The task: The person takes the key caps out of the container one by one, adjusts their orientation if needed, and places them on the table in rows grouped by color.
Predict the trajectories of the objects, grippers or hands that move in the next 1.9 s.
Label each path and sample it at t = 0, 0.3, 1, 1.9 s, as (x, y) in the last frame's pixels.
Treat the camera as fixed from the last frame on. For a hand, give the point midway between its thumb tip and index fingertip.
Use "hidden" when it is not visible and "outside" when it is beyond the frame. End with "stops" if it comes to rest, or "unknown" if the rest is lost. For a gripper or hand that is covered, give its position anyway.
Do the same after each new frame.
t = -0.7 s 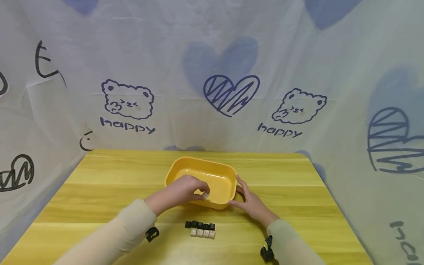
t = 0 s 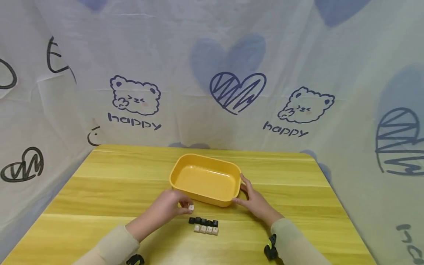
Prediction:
white key cap: (191, 208) (187, 217) (188, 226) (189, 227)
left hand: (193, 206) (188, 213) (189, 222) (189, 222)

